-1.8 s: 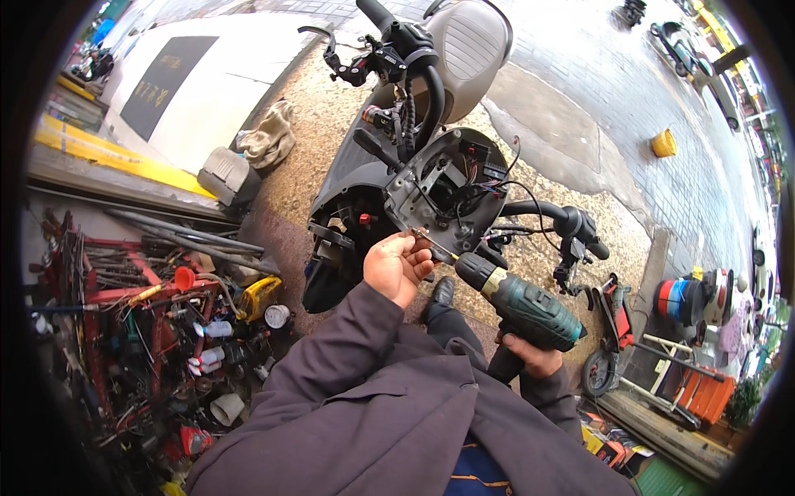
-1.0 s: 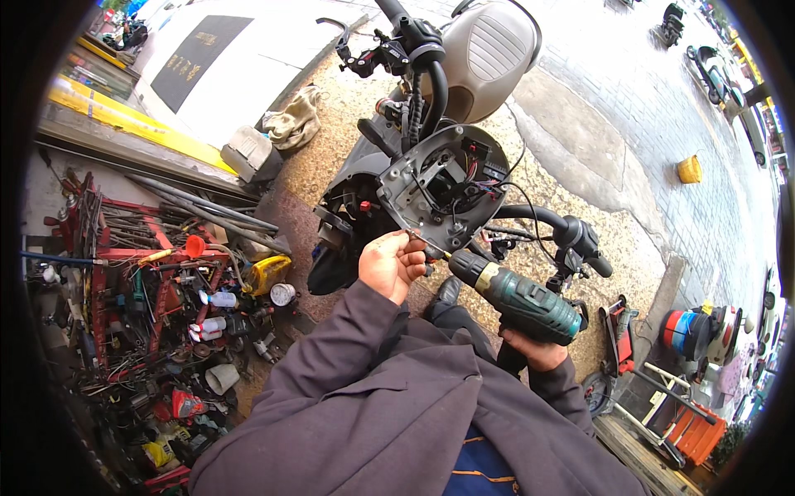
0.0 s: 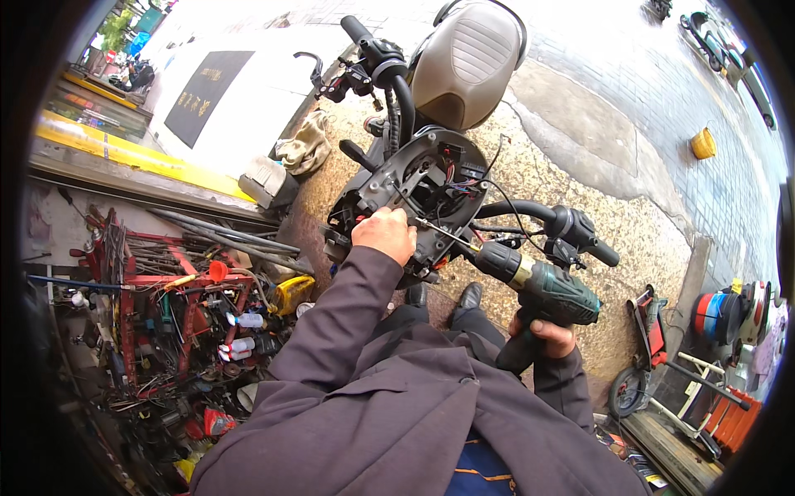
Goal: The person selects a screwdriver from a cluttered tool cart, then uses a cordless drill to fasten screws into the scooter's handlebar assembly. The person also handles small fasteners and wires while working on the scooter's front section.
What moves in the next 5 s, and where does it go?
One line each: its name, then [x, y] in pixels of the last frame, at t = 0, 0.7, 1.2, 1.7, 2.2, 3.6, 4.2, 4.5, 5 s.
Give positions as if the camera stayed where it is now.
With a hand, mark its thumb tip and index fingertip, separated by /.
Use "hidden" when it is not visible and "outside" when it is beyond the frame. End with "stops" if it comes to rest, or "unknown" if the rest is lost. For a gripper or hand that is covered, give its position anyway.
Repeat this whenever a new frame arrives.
green cordless drill: [547, 291] [545, 295] [540, 300] [537, 299] [537, 300] [527, 306] [528, 303] [528, 298] [533, 293]
small metal screw: [415, 219] [410, 224] [406, 226] [409, 230] [408, 235] [407, 246] [395, 238] [401, 231] hidden
left hand: [411, 230]/[397, 224] [402, 228]/[402, 223] [402, 229]/[401, 222] [403, 231]/[404, 223] [404, 233]/[404, 227] [400, 246]/[403, 242] [395, 238]/[390, 239] [399, 236]/[396, 236] [414, 237]/[408, 229]
right hand: [535, 327]/[523, 296] [534, 333]/[525, 301] [526, 338]/[519, 304] [524, 340]/[518, 306] [522, 339]/[516, 311] [509, 344]/[509, 310] [510, 340]/[509, 307] [511, 335]/[511, 303] [517, 331]/[516, 301]

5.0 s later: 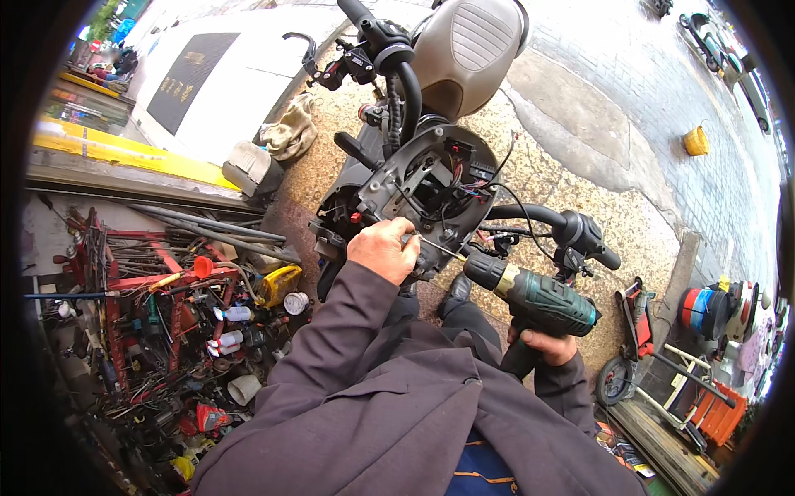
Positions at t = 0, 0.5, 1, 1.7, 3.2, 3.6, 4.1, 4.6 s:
green cordless drill: [539, 299] [543, 297] [549, 300] [528, 303] [104, 328] [105, 318] [96, 318] hidden
small metal screw: hidden hidden hidden [370, 248] hidden [231, 398] [215, 369] [192, 314]
left hand: [415, 238]/[407, 228] [406, 230]/[398, 226] [402, 228]/[399, 227] [363, 236]/[368, 237] [243, 388]/[243, 388] [232, 400]/[229, 398] [177, 367]/[177, 367] [191, 317]/[196, 316]
right hand: [523, 338]/[520, 306] [530, 338]/[525, 304] [536, 339]/[529, 306] [508, 346]/[507, 304] [113, 327]/[101, 311] [104, 311]/[97, 303] [167, 368]/[174, 363] [189, 316]/[193, 314]

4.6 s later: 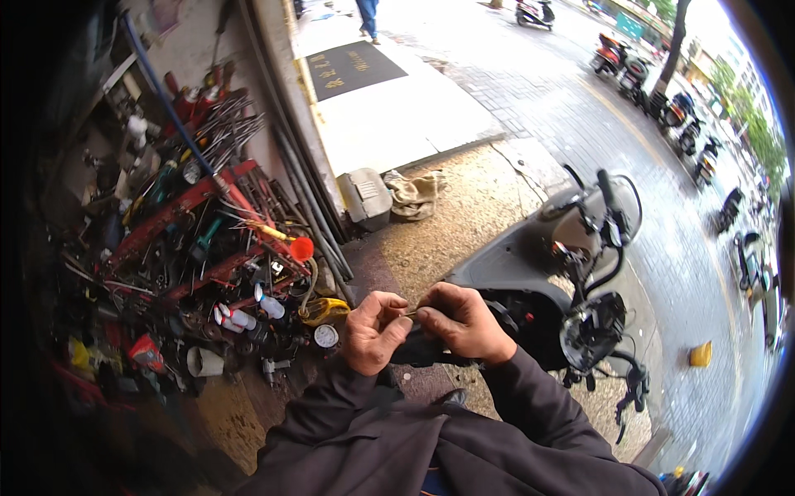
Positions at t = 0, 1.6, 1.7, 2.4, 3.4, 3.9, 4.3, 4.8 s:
small metal screw: [410, 312] [550, 356] [550, 356] [575, 355] [562, 369] [555, 376] [567, 372] [580, 366]
left hand: [404, 314]/[404, 316] [545, 354]/[542, 355] [546, 354]/[542, 355] [555, 327]/[554, 331] [544, 316]/[554, 314] [534, 342]/[535, 348] [548, 358]/[549, 362] [568, 365]/[567, 374]
right hand: [416, 313]/[417, 314] [551, 360]/[552, 359] [551, 360]/[552, 358] [586, 357]/[583, 356] [600, 371]/[597, 373] [562, 379]/[565, 377] [554, 376]/[559, 367] [583, 374]/[586, 368]

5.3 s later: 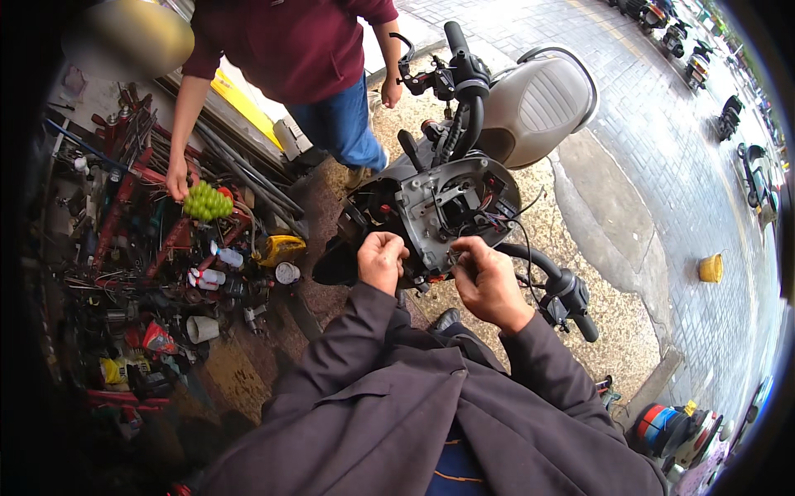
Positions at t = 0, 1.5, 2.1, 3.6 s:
left hand: [397, 236]/[398, 240] [431, 212]/[436, 202] [436, 219]/[435, 204] [432, 218]/[440, 206]
right hand: [459, 268]/[454, 252] [450, 206]/[450, 200] stops

